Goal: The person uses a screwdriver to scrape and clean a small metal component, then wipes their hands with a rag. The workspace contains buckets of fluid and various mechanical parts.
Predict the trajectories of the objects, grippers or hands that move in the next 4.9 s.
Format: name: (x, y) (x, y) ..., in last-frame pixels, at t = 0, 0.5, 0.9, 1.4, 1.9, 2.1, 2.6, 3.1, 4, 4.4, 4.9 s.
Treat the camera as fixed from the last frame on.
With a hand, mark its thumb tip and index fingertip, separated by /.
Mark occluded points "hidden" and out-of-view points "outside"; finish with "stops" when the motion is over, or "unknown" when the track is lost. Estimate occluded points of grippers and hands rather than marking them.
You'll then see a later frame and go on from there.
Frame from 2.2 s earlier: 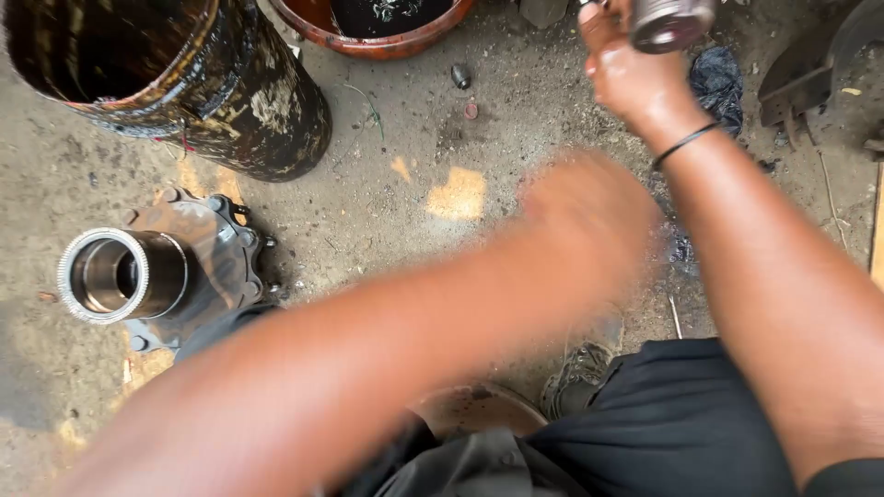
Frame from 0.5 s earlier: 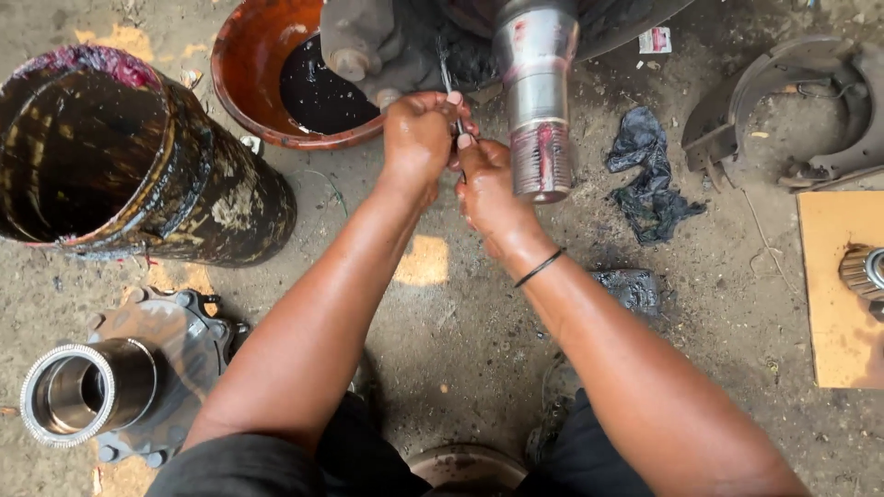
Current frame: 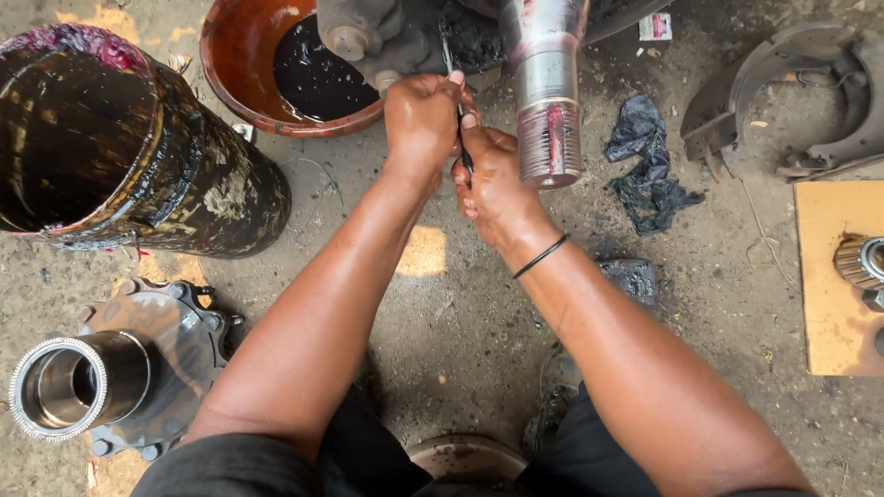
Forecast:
black-handled screwdriver: (460, 121) (465, 122) (494, 139) (498, 133) (513, 132) (495, 130) (488, 127) (463, 124) (473, 118) (530, 133) (542, 161)
left hand: (460, 71)/(469, 100) (460, 77)/(470, 105) (491, 105)/(502, 124) (490, 99)/(501, 119) (507, 99)/(520, 116) (481, 103)/(498, 108) (480, 87)/(494, 113) (448, 85)/(466, 110) (459, 87)/(476, 102) (527, 96)/(536, 115) (550, 135)/(546, 153)
right hand: (468, 112)/(458, 150) (474, 117)/(470, 152) (500, 150)/(495, 169) (497, 150)/(487, 167) (512, 149)/(521, 147) (496, 150)/(494, 163) (489, 147)/(492, 153) (465, 143)/(464, 161) (476, 136)/(477, 151) (529, 152)/(536, 160) (528, 191)/(533, 206)

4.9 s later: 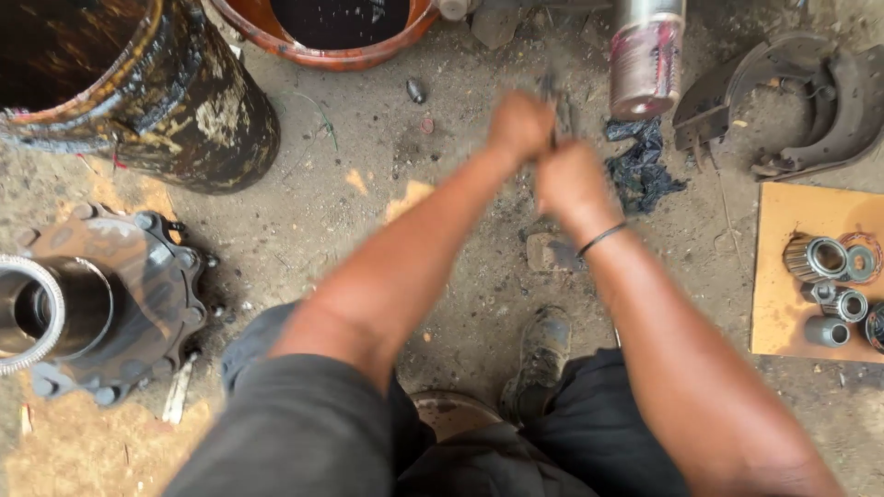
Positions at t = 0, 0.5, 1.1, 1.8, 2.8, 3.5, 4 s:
black-handled screwdriver: (552, 124) (514, 165) (487, 200) (549, 154) (583, 90) (552, 73) (584, 82)
left hand: (561, 99)/(552, 119) (499, 139)/(500, 155) (463, 147)/(470, 160) (413, 163)/(408, 169) (562, 114)/(589, 68) (545, 114)/(561, 60) (560, 108)/(592, 69)
right hand: (540, 152)/(541, 170) (514, 193)/(538, 191) (488, 238)/(512, 229) (548, 193)/(582, 192) (591, 117)/(585, 134) (555, 97)/(574, 80) (579, 106)/(602, 71)

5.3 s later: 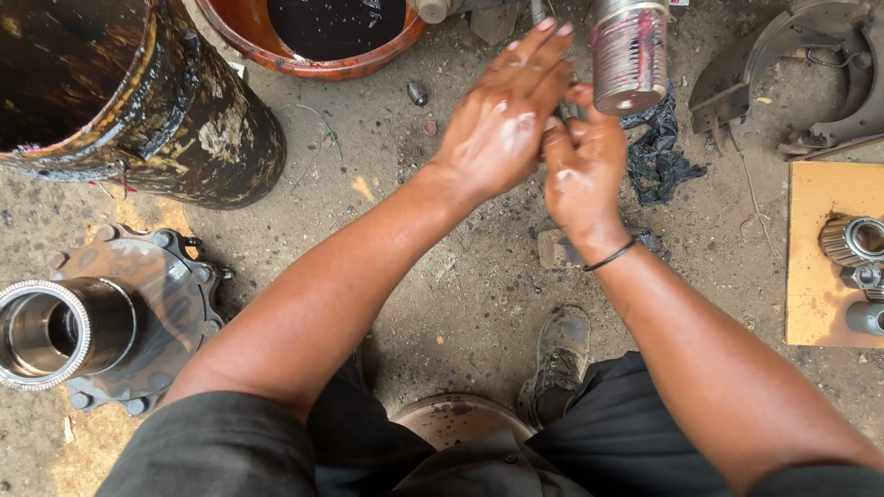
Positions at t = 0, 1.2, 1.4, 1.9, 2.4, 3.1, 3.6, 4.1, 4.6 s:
black-handled screwdriver: (558, 97) (554, 105) (562, 111) (558, 134) (570, 71) (557, 80) (561, 84) (560, 82) (554, 81)
left hand: (538, 113)/(564, 64) (505, 111)/(528, 67) (483, 106)/(505, 68) (442, 114)/(441, 122) (505, 111)/(554, 37) (537, 120)/(550, 33) (543, 111)/(551, 32) (534, 112)/(546, 36) (539, 103)/(550, 28)
right hand: (549, 123)/(566, 88) (566, 136)/(568, 94) (576, 140)/(575, 107) (580, 157)/(575, 123) (572, 100)/(581, 72) (556, 108)/(567, 72) (562, 109)/(570, 76) (555, 109)/(566, 77) (551, 109)/(560, 76)

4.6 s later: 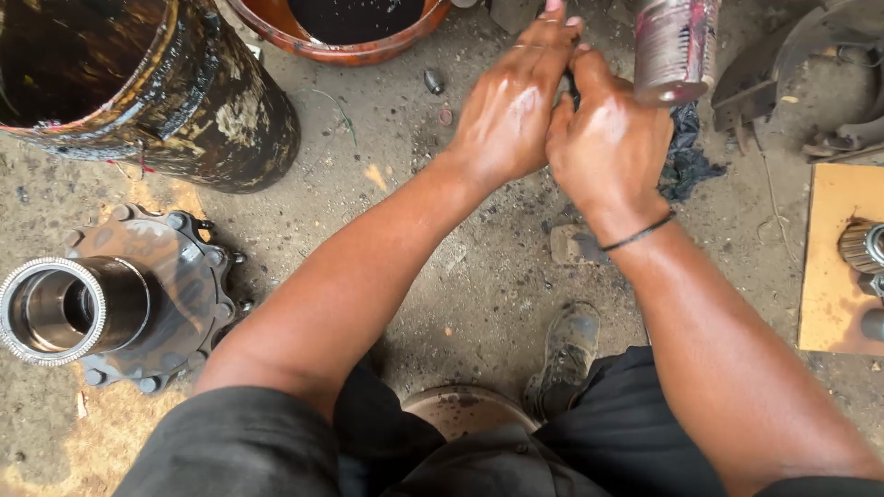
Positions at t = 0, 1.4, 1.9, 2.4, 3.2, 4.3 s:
black-handled screwdriver: (570, 75) (618, 54) (608, 130) (586, 150) (582, 59) (539, 71)
left hand: (553, 97)/(567, 20) (596, 92)/(620, 22) (527, 109)/(561, 85) (516, 147)/(502, 150) (532, 97)/(576, 14) (491, 122)/(516, 44)
right hand: (566, 104)/(577, 69) (614, 85)/(629, 48) (611, 151)/(611, 134) (616, 169)/(605, 142) (599, 109)/(594, 102) (547, 86)/(556, 101)

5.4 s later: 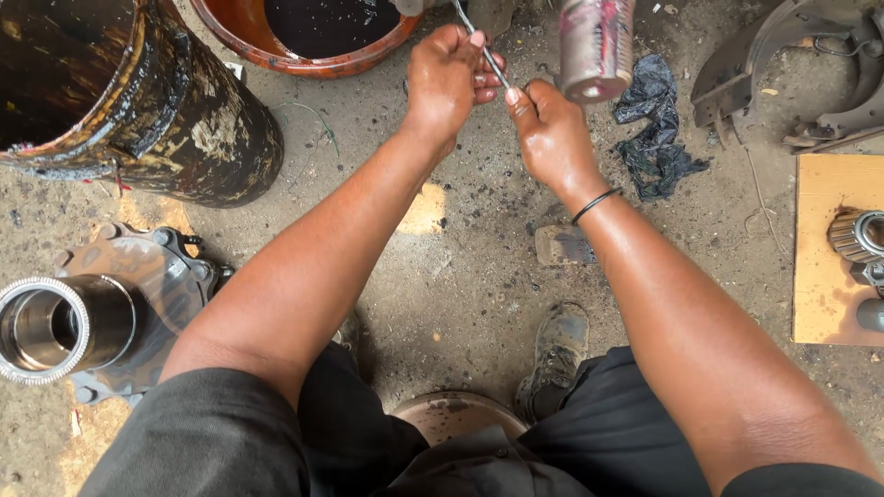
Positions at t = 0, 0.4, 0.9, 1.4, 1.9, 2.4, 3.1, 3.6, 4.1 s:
black-handled screwdriver: (497, 69) (488, 68) (477, 81) (472, 58) (474, 77) (475, 71) (480, 88) (477, 76) (484, 125)
left hand: (477, 33)/(486, 52) (480, 39)/(490, 55) (465, 53)/(474, 72) (467, 36)/(476, 62) (470, 42)/(478, 65) (473, 55)/(480, 76) (471, 14)/(484, 57) (473, 11)/(482, 17) (472, 62)/(484, 86)
right hand: (513, 93)/(528, 117) (497, 96)/(501, 126) (485, 106)/(488, 133) (480, 69)/(469, 100) (480, 91)/(477, 127) (485, 102)/(474, 135) (469, 109)/(468, 117) (461, 106)/(471, 110) (474, 154)/(487, 139)

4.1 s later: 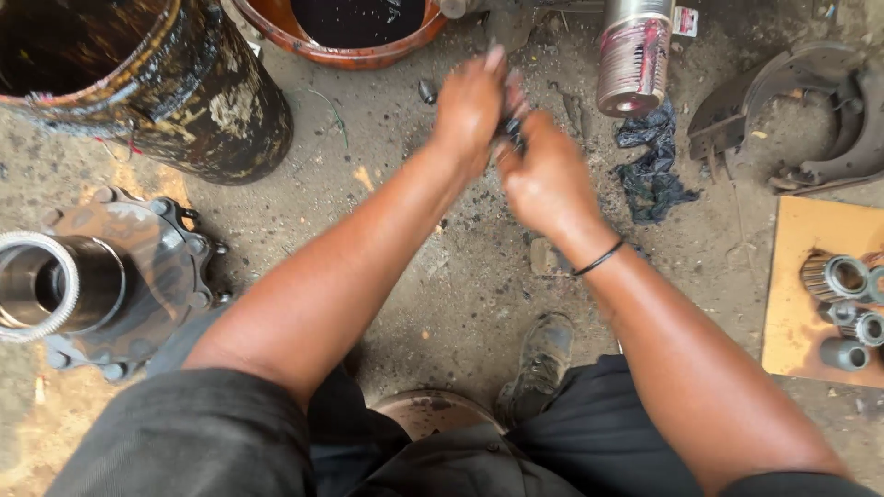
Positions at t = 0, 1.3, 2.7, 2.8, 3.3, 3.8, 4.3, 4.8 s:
black-handled screwdriver: (508, 121) (559, 87) (556, 82) (559, 80) (571, 85) (549, 83) (545, 80) (555, 85)
left hand: (500, 61)/(510, 85) (541, 32)/(545, 53) (547, 27)/(551, 52) (545, 25)/(551, 52) (548, 35)/(556, 49) (533, 47)/(548, 51) stops
right hand: (501, 146)/(514, 133) (553, 105)/(548, 102) (552, 106)/(556, 106) (560, 108)/(564, 107) (556, 104)/(574, 121) (548, 100)/(550, 99) (541, 98)/(550, 106) (552, 106)/(555, 103)

